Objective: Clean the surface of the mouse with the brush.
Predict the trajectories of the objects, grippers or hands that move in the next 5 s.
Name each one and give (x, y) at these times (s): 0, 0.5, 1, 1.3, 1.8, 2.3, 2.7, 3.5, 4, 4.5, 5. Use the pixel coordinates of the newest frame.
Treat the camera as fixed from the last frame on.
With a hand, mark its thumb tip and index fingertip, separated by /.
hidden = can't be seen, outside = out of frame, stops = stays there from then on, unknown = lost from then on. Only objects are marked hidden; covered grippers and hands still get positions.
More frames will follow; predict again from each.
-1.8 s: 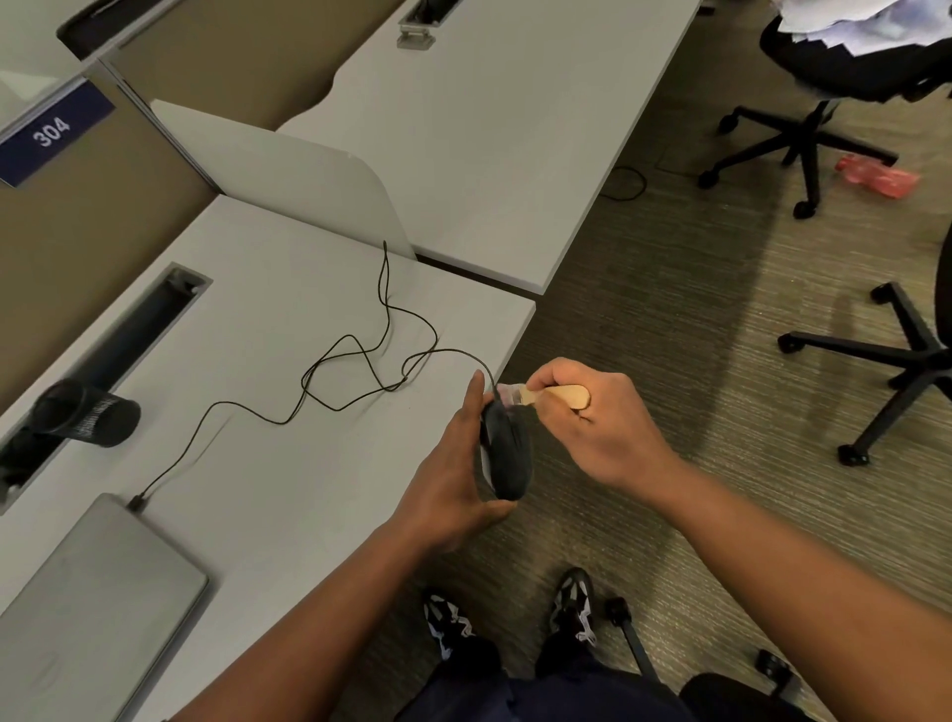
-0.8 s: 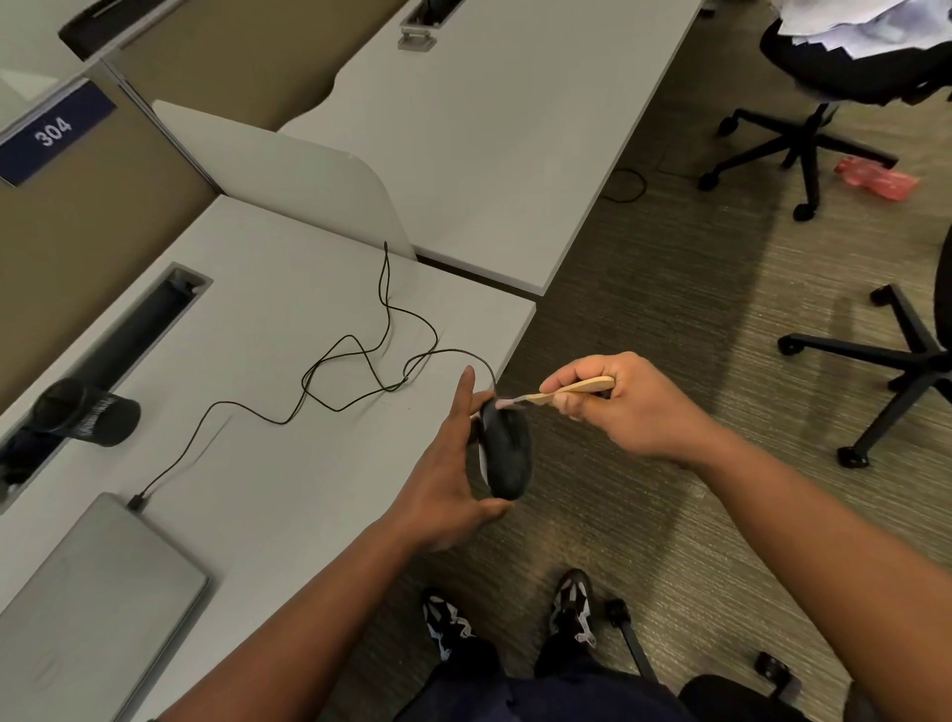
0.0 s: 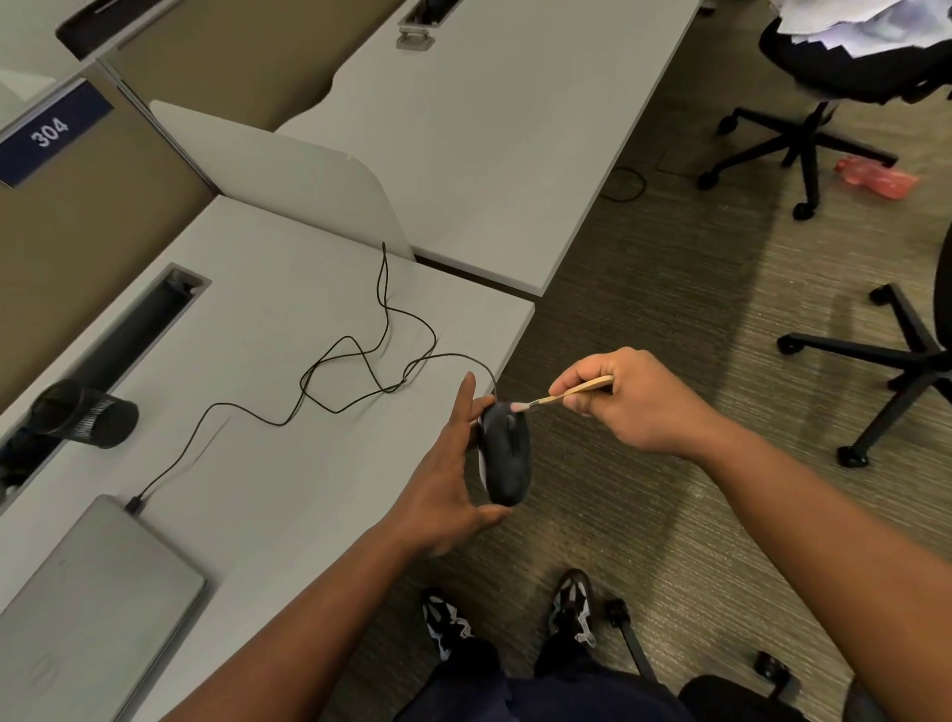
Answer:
black wired computer mouse: (504, 454) (506, 454) (506, 456) (506, 457) (503, 464) (506, 457) (503, 455) (500, 438) (497, 441) (492, 428) (481, 415)
small wooden-handled brush: (561, 396) (559, 392) (547, 398) (546, 397) (550, 403) (547, 402) (554, 395) (564, 392) (552, 415) (546, 444) (555, 446)
left hand: (514, 520)/(472, 380) (514, 518)/(474, 377) (514, 518)/(473, 377) (518, 519)/(475, 383) (516, 526)/(466, 379) (516, 519)/(462, 380) (513, 518)/(464, 380) (517, 502)/(475, 377) (512, 496)/(493, 399) (508, 474)/(483, 394) (468, 420)/(462, 388)
right hand: (565, 397)/(551, 401) (561, 396)/(544, 399) (548, 406)/(528, 406) (549, 405)/(531, 405) (554, 409)/(537, 408) (554, 405)/(537, 405) (557, 401)/(542, 402) (564, 391)/(551, 392) (551, 411)/(537, 414) (547, 446)/(534, 447) (556, 449)/(542, 448)

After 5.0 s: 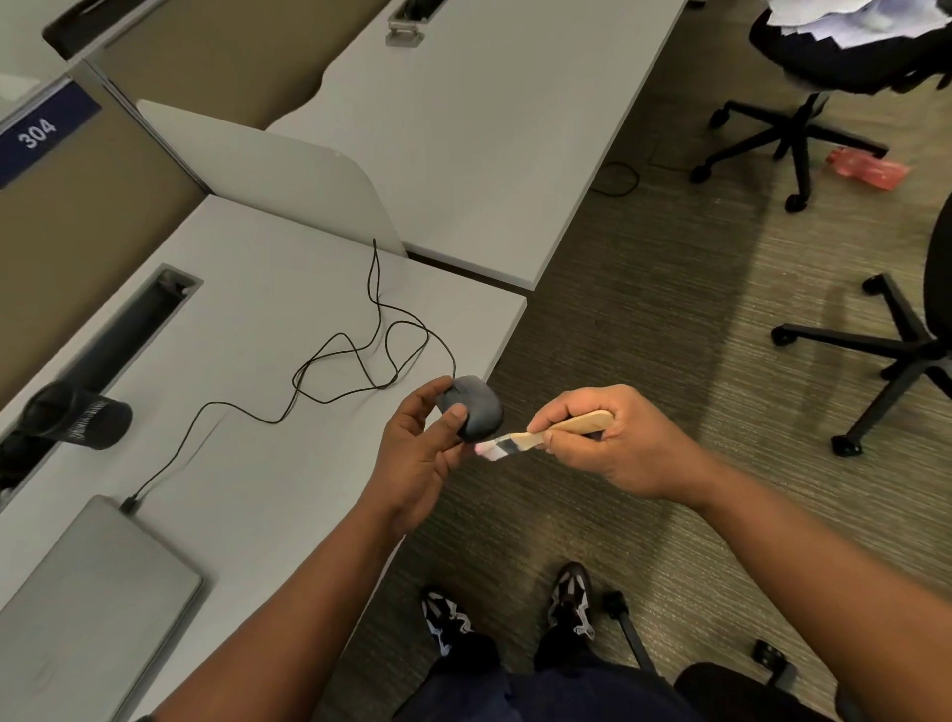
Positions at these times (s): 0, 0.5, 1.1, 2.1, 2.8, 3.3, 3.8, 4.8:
small wooden-handled brush: (544, 436) (549, 412) (569, 375) (555, 368) (550, 402) (552, 369) (566, 359) (555, 409)
left hand: (459, 413)/(453, 382) (465, 410)/(463, 392) (482, 432)/(476, 391) (473, 429)/(476, 382) (472, 430)/(467, 381) (488, 431)/(482, 384) (481, 438)/(486, 389) (471, 428)/(478, 386)
right hand: (546, 439)/(532, 438) (554, 414)/(538, 408) (568, 378)/(563, 372) (554, 371)/(546, 372) (551, 406)/(544, 407) (551, 372)/(543, 374) (568, 355)/(560, 355) (561, 399)/(548, 398)

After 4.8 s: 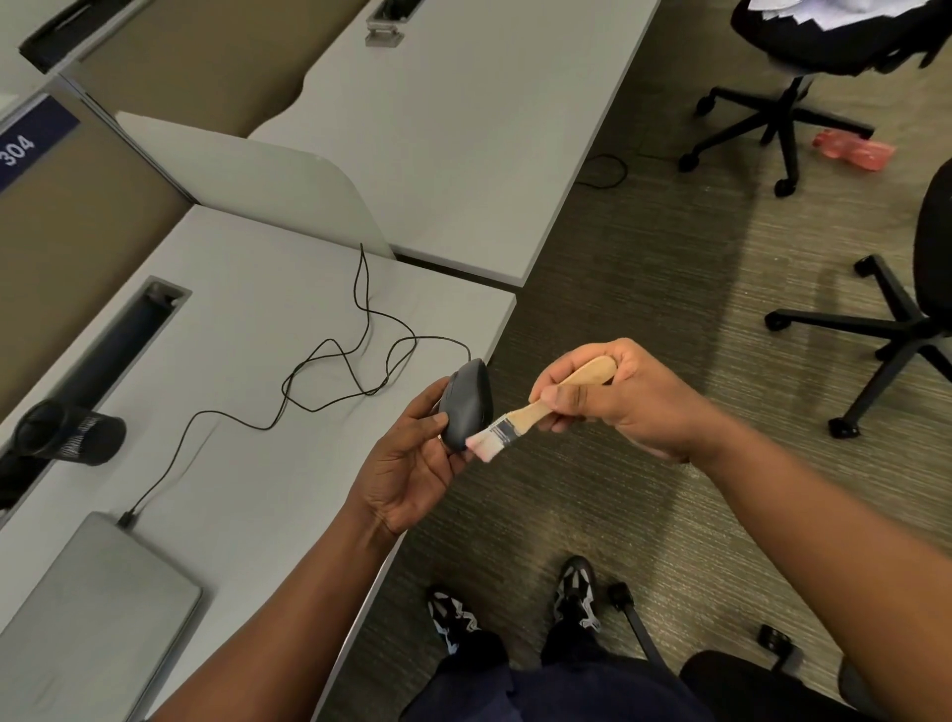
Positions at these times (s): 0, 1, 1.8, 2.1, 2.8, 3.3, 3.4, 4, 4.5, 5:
black wired computer mouse: (467, 405) (468, 410) (468, 401) (458, 393) (460, 384) (463, 387) (465, 389) (463, 396) (464, 419) (474, 435)
small wooden-handled brush: (541, 406) (555, 382) (552, 370) (562, 363) (552, 370) (547, 404) (561, 388) (545, 406) (540, 396) (522, 380)
left hand: (459, 429)/(468, 386) (466, 435)/(469, 387) (464, 413)/(458, 376) (455, 395)/(449, 375) (456, 382)/(452, 379) (461, 380)/(457, 380) (462, 382)/(455, 384) (460, 397)/(420, 400) (443, 377)/(457, 391) (487, 455)/(480, 394)
right hand: (547, 396)/(535, 396) (558, 365)/(550, 369) (556, 359)/(547, 363) (563, 350)/(554, 352) (555, 364)/(546, 359) (552, 392)/(540, 384) (565, 381)/(553, 372) (550, 394)/(537, 387) (540, 391)/(529, 382) (514, 388)/(503, 379)

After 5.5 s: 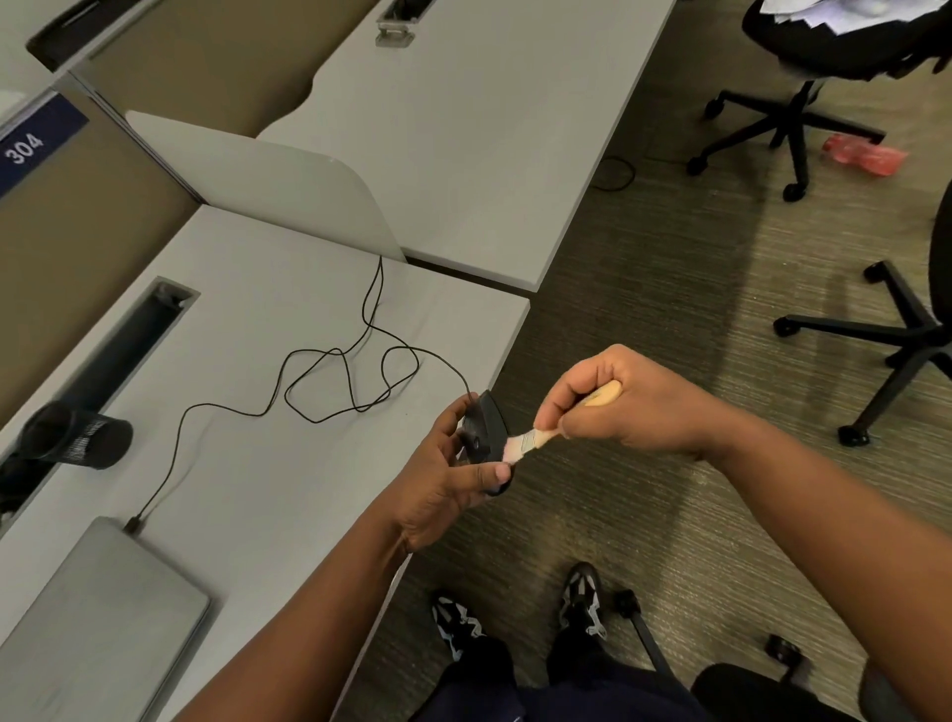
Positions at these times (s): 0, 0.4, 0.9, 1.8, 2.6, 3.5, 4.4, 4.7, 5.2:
black wired computer mouse: (485, 441) (487, 438) (483, 431) (481, 430) (484, 434) (503, 449) (500, 444) (494, 434) (487, 427)
small wooden-handled brush: (559, 423) (546, 395) (556, 363) (563, 435) (562, 409) (526, 408) (543, 395) (532, 426) (531, 430)
left hand: (505, 481)/(486, 400) (499, 471)/(480, 395) (499, 469)/(478, 389) (502, 471)/(476, 392) (490, 456)/(475, 398) (494, 458)/(491, 416) (493, 454)/(488, 403) (488, 444)/(479, 397) (481, 436)/(466, 394)
right hand: (562, 420)/(540, 417) (551, 402)/(533, 403) (553, 369)/(537, 365) (558, 421)/(547, 437) (560, 418)/(548, 408) (523, 416)/(505, 409) (539, 400)/(524, 400) (527, 431)/(515, 434) (527, 440)/(520, 444)

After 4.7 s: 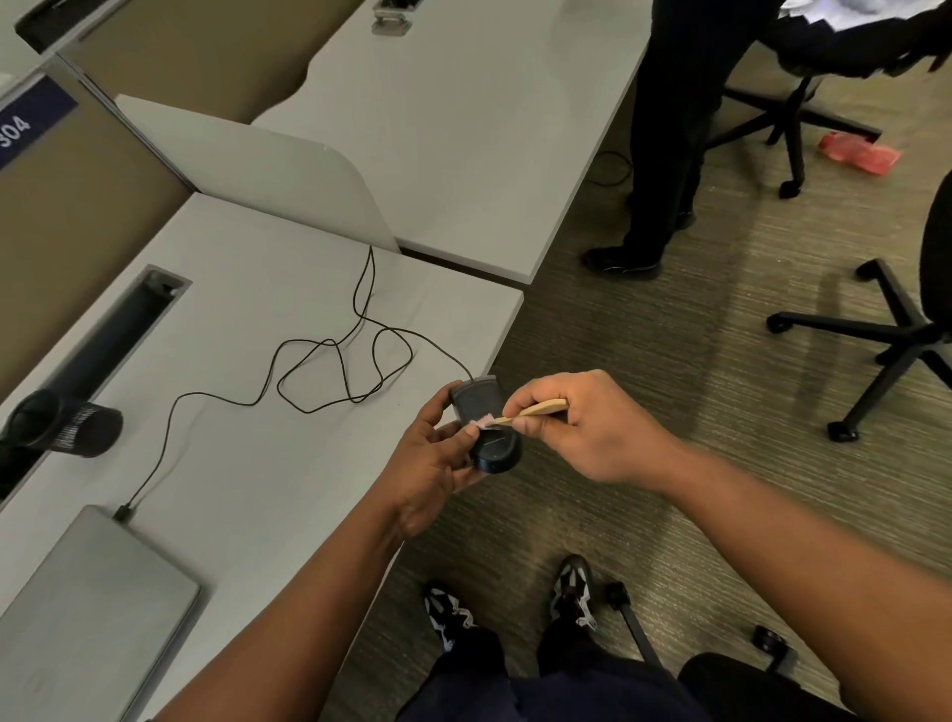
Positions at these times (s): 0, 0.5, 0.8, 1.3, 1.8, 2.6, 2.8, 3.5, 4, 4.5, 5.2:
black wired computer mouse: (485, 424) (479, 418) (468, 412) (483, 424) (498, 440) (500, 447) (501, 449) (474, 440) (477, 447) (476, 439) (473, 412)
small wooden-handled brush: (522, 415) (521, 419) (541, 428) (539, 408) (532, 389) (545, 378) (548, 386) (554, 380) (551, 377) (565, 370) (540, 373)
left hand: (479, 434)/(471, 387) (472, 426)/(458, 385) (464, 423)/(446, 385) (478, 436)/(464, 392) (490, 446)/(482, 399) (488, 451)/(494, 402) (484, 452)/(497, 411) (484, 427)/(499, 422) (459, 412)/(504, 419) (461, 407)/(498, 409) (454, 389)/(491, 388)
right hand: (517, 420)/(505, 423) (516, 429)/(509, 433) (538, 436)/(527, 438) (536, 408)/(530, 411) (531, 389)/(520, 390) (540, 381)/(534, 383) (543, 388)/(536, 390) (551, 383)/(546, 376) (549, 387)/(545, 384) (559, 376)/(553, 374) (536, 378)/(530, 379)

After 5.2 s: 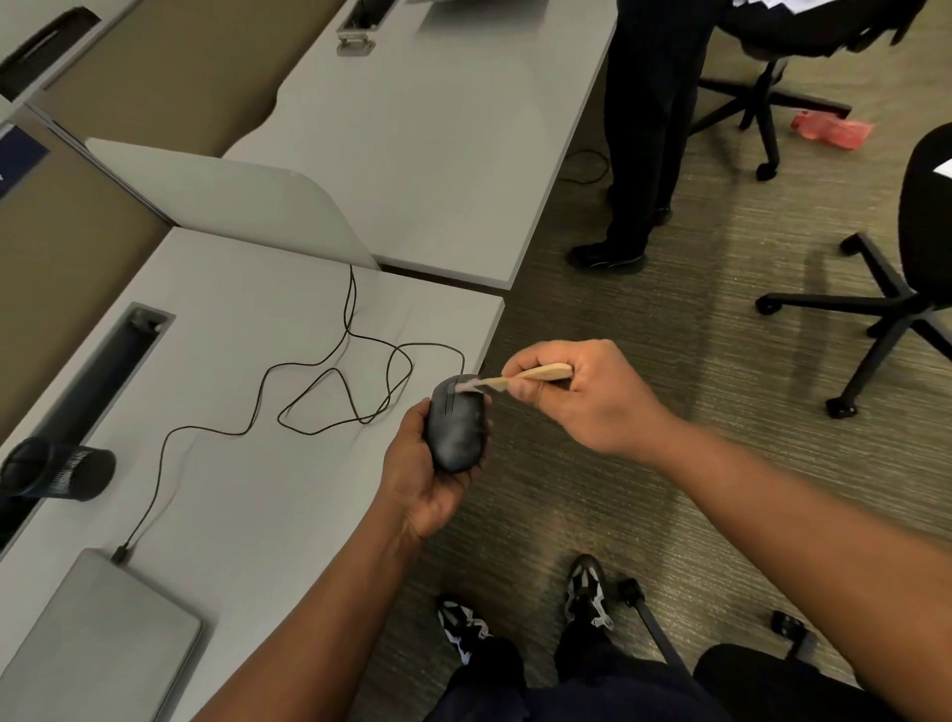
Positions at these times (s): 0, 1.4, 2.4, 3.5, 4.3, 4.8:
black wired computer mouse: (457, 423) (447, 413) (460, 427) (494, 448) (495, 444) (486, 443)
small wooden-handled brush: (515, 380) (524, 411) (540, 379) (529, 365) (558, 361) (559, 356)
left hand: (436, 401)/(473, 397) (438, 394)/(468, 397) (450, 402)/(475, 401) (470, 414)/(489, 400) (503, 446)/(485, 408) (490, 429)/(474, 395)
right hand: (512, 385)/(505, 386) (528, 412)/(517, 413) (542, 376)/(532, 375) (524, 370)/(517, 369) (559, 357)/(550, 357) (558, 353)/(549, 352)

